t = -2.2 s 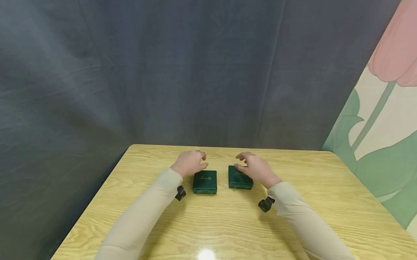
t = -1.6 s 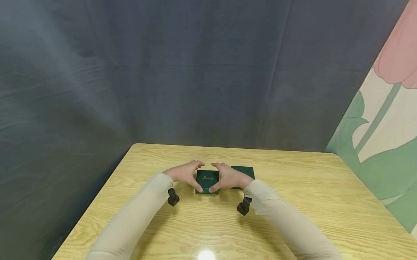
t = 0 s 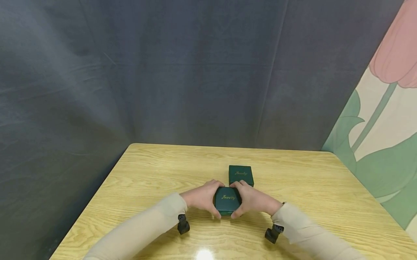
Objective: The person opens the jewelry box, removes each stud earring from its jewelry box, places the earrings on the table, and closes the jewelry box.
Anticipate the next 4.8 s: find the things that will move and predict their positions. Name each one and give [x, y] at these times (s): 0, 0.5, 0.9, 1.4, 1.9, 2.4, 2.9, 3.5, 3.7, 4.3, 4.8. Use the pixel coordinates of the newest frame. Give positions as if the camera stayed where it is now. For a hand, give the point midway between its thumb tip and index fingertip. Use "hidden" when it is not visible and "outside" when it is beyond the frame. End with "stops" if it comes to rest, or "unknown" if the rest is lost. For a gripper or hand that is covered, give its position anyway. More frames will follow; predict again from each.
right hand: [234, 201] [234, 203] [234, 203] [234, 203] [226, 206] [225, 209] [226, 208] [226, 208] [226, 208] [226, 207] [230, 208]

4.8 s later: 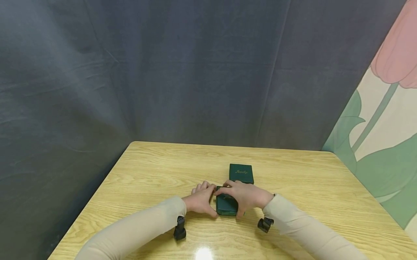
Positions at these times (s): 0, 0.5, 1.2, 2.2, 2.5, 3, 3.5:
green jewelry box lid with gold lettering: [227, 200] [228, 200] [228, 199] [228, 199] [228, 198] [235, 182] [262, 156]
right hand: [230, 206] [230, 206] [231, 205] [230, 205] [231, 204] [237, 186] [265, 157]

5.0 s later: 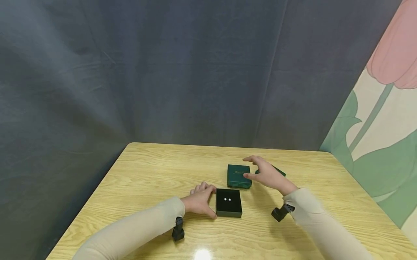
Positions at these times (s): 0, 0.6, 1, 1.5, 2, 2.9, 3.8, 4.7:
pearl stud earring: [229, 199] [229, 199] [229, 199] [229, 199] [230, 200] [231, 198] [255, 198] [253, 199]
right hand: [249, 167] [236, 194] [235, 200] [234, 200] [234, 200] [235, 198] [260, 197] [259, 200]

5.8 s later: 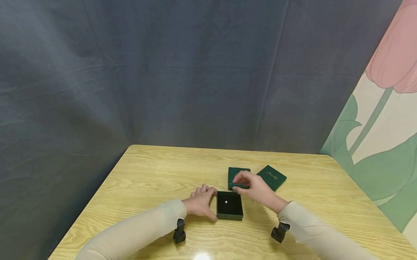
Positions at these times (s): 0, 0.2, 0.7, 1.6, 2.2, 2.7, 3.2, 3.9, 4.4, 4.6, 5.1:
pearl stud earring: [226, 202] [226, 202] [226, 202] [226, 202] [228, 198] [253, 179] [260, 191] [258, 200] stops
right hand: [238, 186] [234, 193] [231, 202] [231, 203] [232, 198] [257, 180] [265, 192] [264, 200] [263, 201] [263, 201] [262, 197]

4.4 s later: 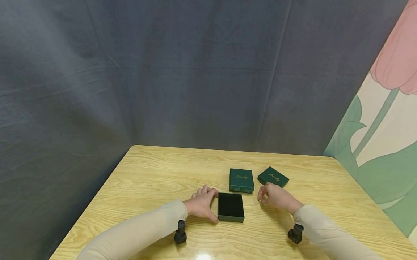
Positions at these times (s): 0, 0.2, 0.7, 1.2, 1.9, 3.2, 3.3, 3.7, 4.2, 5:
green jewelry box lid with gold lettering: [274, 177] [274, 177] [274, 177] [274, 177] [268, 179] [227, 204] stops
green jewelry box base with black lining: [231, 207] [231, 207] [231, 207] [231, 207] [231, 207] [231, 207] [231, 207] [231, 207] [231, 207] [225, 219]
right hand: [265, 203] [265, 203] [264, 199] [271, 166] [274, 177] [230, 205] [230, 205] [231, 206] [230, 207] [228, 205]

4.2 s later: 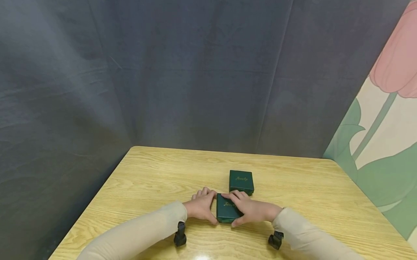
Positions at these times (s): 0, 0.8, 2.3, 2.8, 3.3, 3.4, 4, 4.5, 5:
green jewelry box lid with gold lettering: [228, 207] [227, 205] [209, 178] [213, 176] stops
green jewelry box base with black lining: [226, 221] [225, 219] [208, 188] stops
green jewelry box with gold lettering: [241, 181] [241, 181] [241, 181] [241, 181] [244, 182] [244, 182] [241, 171] [235, 188] [230, 206]
left hand: [224, 211] [225, 206] [206, 176] [228, 164] [241, 179] [240, 181] [237, 172] [230, 188] [228, 207]
right hand: [230, 208] [228, 206] [211, 176] [234, 167] [246, 182] [246, 182] [242, 174] [236, 189] [232, 208]

